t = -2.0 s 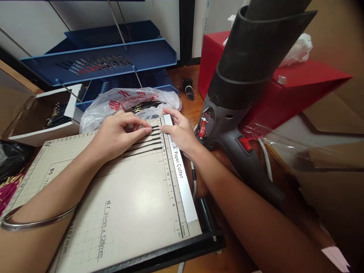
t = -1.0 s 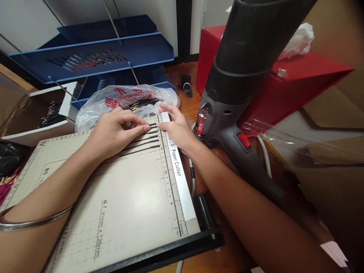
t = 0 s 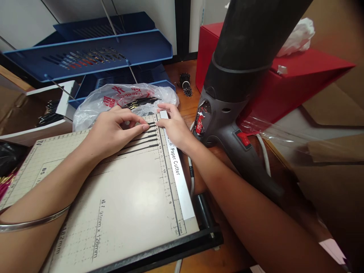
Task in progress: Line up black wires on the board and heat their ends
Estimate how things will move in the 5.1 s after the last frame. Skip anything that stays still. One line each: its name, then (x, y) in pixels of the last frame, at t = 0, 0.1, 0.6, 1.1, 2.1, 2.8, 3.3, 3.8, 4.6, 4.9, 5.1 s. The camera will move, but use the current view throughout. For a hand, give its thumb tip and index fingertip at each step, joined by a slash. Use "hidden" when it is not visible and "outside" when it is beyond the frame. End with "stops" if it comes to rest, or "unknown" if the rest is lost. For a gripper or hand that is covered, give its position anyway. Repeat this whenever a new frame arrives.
dark gray heat gun: (239, 89) (239, 89) (239, 89) (239, 89) (242, 82) (247, 60) hidden outside outside outside outside
left hand: (147, 126)/(144, 129) (147, 126)/(144, 129) (147, 126)/(145, 130) (143, 122)/(142, 127) (140, 122)/(141, 127) (131, 120)/(132, 120) (130, 131)/(127, 121) (130, 130)/(129, 121) (110, 113)/(101, 128) (112, 114)/(101, 129) (111, 113)/(98, 130)
right hand: (157, 123)/(157, 106) (157, 122)/(157, 106) (157, 122)/(158, 107) (160, 120)/(162, 109) (233, 166)/(234, 137) (264, 81)/(188, 77) unknown

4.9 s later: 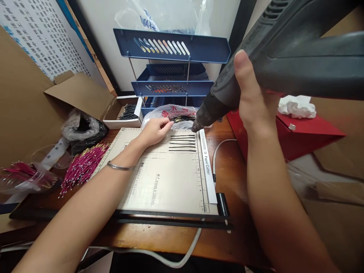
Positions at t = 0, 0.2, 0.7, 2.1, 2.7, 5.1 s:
dark gray heat gun: (276, 55) (274, 56) (279, 57) (270, 53) (264, 57) (254, 60)
left hand: (172, 123)/(162, 130) (172, 122)/(161, 130) (173, 123)/(162, 131) (175, 128)/(169, 132) (182, 133)/(180, 122) (176, 138)/(173, 123)
right hand: (235, 58)/(247, 44) (236, 58)/(248, 45) (251, 45)/(260, 38) (235, 53)/(246, 38) (234, 53)/(244, 33) (236, 53)/(235, 33)

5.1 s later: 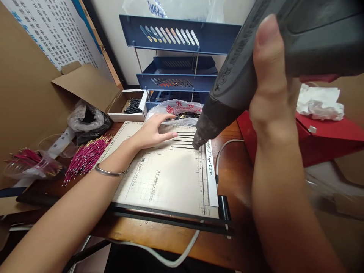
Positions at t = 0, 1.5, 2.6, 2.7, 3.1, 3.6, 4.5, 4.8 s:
dark gray heat gun: (273, 49) (261, 61) (277, 58) (279, 60) (283, 58) (283, 53) (292, 53) (289, 56)
set of short black wires: (184, 140) (184, 140) (188, 141) stops
left hand: (178, 135)/(176, 119) (181, 141)/(179, 122) (201, 156)/(186, 127) (201, 157)/(187, 128) (200, 155)/(188, 128) (199, 156)/(187, 130) (194, 147)/(190, 133) (193, 149)/(186, 131)
right hand: (253, 36)/(253, 11) (253, 33)/(254, 19) (273, 33)/(284, 17) (271, 35)/(282, 18) (276, 30)/(279, 16) (270, 38)/(279, 21) (278, 34)/(288, 19) (285, 24)/(279, 14)

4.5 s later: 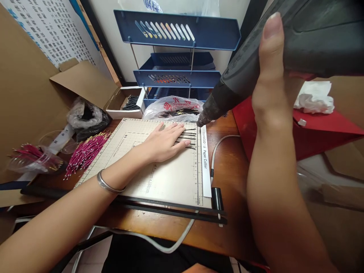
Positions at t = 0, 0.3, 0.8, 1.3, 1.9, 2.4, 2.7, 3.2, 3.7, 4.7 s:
dark gray heat gun: (282, 47) (278, 50) (269, 51) (267, 49) (271, 49) (270, 49) (270, 49) (274, 48) (280, 42) (279, 47)
left hand: (191, 142)/(187, 129) (190, 144)/(183, 127) (181, 135)/(181, 127) (178, 138)/(177, 122) (182, 138)/(179, 124) (179, 134)/(177, 121) (185, 136)/(182, 123) (179, 133)/(180, 134) (182, 85)/(177, 98) (184, 134)/(173, 126)
right hand: (266, 28)/(278, 13) (272, 18)/(268, 9) (254, 29)/(261, 10) (258, 17)/outside (263, 23)/outside (254, 26)/(270, 0) (260, 24)/(274, 1) (262, 28)/(273, 6) (269, 20)/(271, 3) (265, 23)/(276, 9)

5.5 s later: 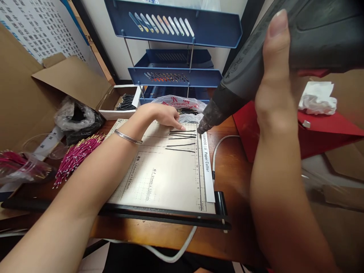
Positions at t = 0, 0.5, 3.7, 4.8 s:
dark gray heat gun: (279, 47) (275, 46) (264, 82) (279, 107)
set of short black wires: (182, 140) (182, 141) (182, 133) (182, 137)
left hand: (186, 131)/(172, 128) (182, 143)/(170, 134) (230, 170)/(226, 168) (153, 65)/(137, 75)
right hand: (274, 20)/(277, 14) (288, 8)/(283, 1) (274, 115)/(251, 96) (267, 139)/(243, 126)

